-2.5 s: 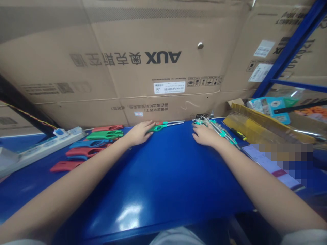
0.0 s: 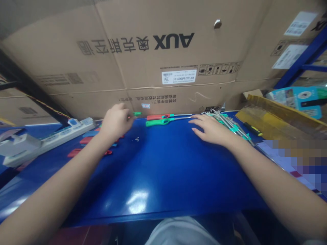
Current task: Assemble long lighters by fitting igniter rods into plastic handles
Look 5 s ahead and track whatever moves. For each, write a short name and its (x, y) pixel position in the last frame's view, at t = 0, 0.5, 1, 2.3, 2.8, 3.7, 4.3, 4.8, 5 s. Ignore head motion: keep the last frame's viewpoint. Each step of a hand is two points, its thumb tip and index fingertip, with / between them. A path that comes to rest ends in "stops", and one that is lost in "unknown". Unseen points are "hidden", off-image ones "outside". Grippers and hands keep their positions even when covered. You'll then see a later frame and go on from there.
green plastic handle half: (128, 115) (180, 154) (176, 152) (176, 160) (174, 160) (173, 158) (169, 158) stops
green plastic handle half: (128, 114) (180, 151) (175, 144) (174, 149) (172, 148) (168, 147) stops
metal igniter rod with wires: hidden hidden hidden hidden hidden (220, 127) (200, 129) (191, 139) (190, 141)
left hand: (135, 118)/(133, 121) (183, 160)/(183, 154) (168, 157)/(169, 146) (164, 159)/(171, 154) (162, 158)/(166, 154) (157, 156)/(161, 153) (153, 155)/(157, 151) (159, 153)/(164, 146) (166, 152)/(168, 150)
right hand: (193, 129)/(188, 123) (190, 152)/(187, 151) (194, 141)/(200, 145) (187, 154)/(186, 153) (183, 153)/(184, 151) (216, 126)/(217, 125) (199, 133)/(197, 132) (186, 141)/(186, 143) (185, 145)/(186, 145)

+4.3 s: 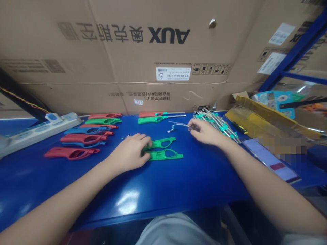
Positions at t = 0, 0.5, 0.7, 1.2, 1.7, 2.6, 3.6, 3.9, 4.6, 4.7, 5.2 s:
metal igniter rod with wires: (193, 127) (184, 137) (184, 139) (187, 143) (190, 153) (187, 153) (183, 155) (181, 156) (184, 156) stops
left hand: (146, 153)/(149, 149) (152, 151)/(157, 144) (159, 150)/(161, 148) (158, 144)/(161, 147) (158, 152)/(162, 150) (160, 152)/(162, 151) (160, 153)/(164, 151) (159, 153)/(164, 152) (159, 154)/(163, 152) (159, 155)/(163, 151) (158, 154)/(162, 155)
right hand: (191, 131)/(190, 130) (180, 139)/(179, 140) (178, 143)/(179, 143) (180, 147)/(181, 144) (186, 156)/(182, 158) (185, 153)/(181, 157) (186, 154)/(191, 159) (186, 155)/(190, 161) (172, 164)/(168, 162) (172, 163)/(168, 161) (172, 161)/(171, 161)

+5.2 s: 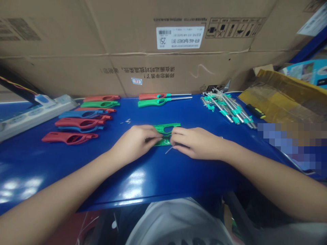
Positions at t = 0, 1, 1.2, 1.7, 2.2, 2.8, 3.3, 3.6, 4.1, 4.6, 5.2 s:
metal igniter rod with wires: (192, 143) (190, 143) (191, 142) (191, 139) (189, 140) (188, 140) (189, 140) (189, 140) (190, 139) (198, 137) (198, 137)
small teal plastic trigger: hidden hidden hidden hidden hidden hidden hidden hidden hidden (208, 99) (192, 117)
left hand: (160, 140)/(165, 141) (160, 146)/(162, 144) (159, 145)/(163, 143) (165, 146)/(172, 146) (166, 147)/(171, 148) (164, 151)/(170, 148) (167, 151)/(171, 149) stops
right hand: (176, 148)/(175, 147) (179, 148)/(181, 151) (177, 149)/(180, 150) (180, 147)/(176, 144) (181, 141)/(178, 144) (181, 141)/(181, 145) (179, 141)/(181, 146) (180, 141)/(181, 147) (179, 139)/(179, 143) (210, 111)/(208, 105) (192, 114)/(196, 113)

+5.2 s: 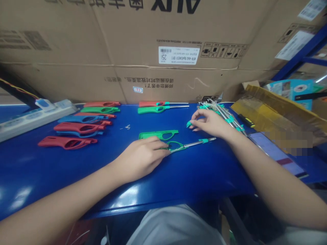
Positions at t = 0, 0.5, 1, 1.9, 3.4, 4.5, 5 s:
green plastic handle half: (168, 148) (169, 147) (162, 150) (161, 151) (163, 152) (168, 151) (168, 151)
metal igniter rod with wires: (195, 144) (195, 144) hidden hidden (188, 148) (191, 147) (191, 147)
small teal plastic trigger: (190, 125) (185, 133) (173, 146) (170, 149) (170, 150) (171, 150) (172, 148)
left hand: (165, 155)/(172, 154) (167, 151)/(169, 150) (168, 154)/(168, 146) (168, 157)/(167, 149) (165, 154)/(171, 147) (166, 155)/(174, 148) (167, 155)/(170, 154)
right hand: (189, 122)/(193, 122) (188, 135)/(191, 134) (181, 145)/(180, 147) (177, 150)/(179, 153) (180, 151)/(177, 153) (186, 150)/(180, 151) (185, 149)/(178, 150)

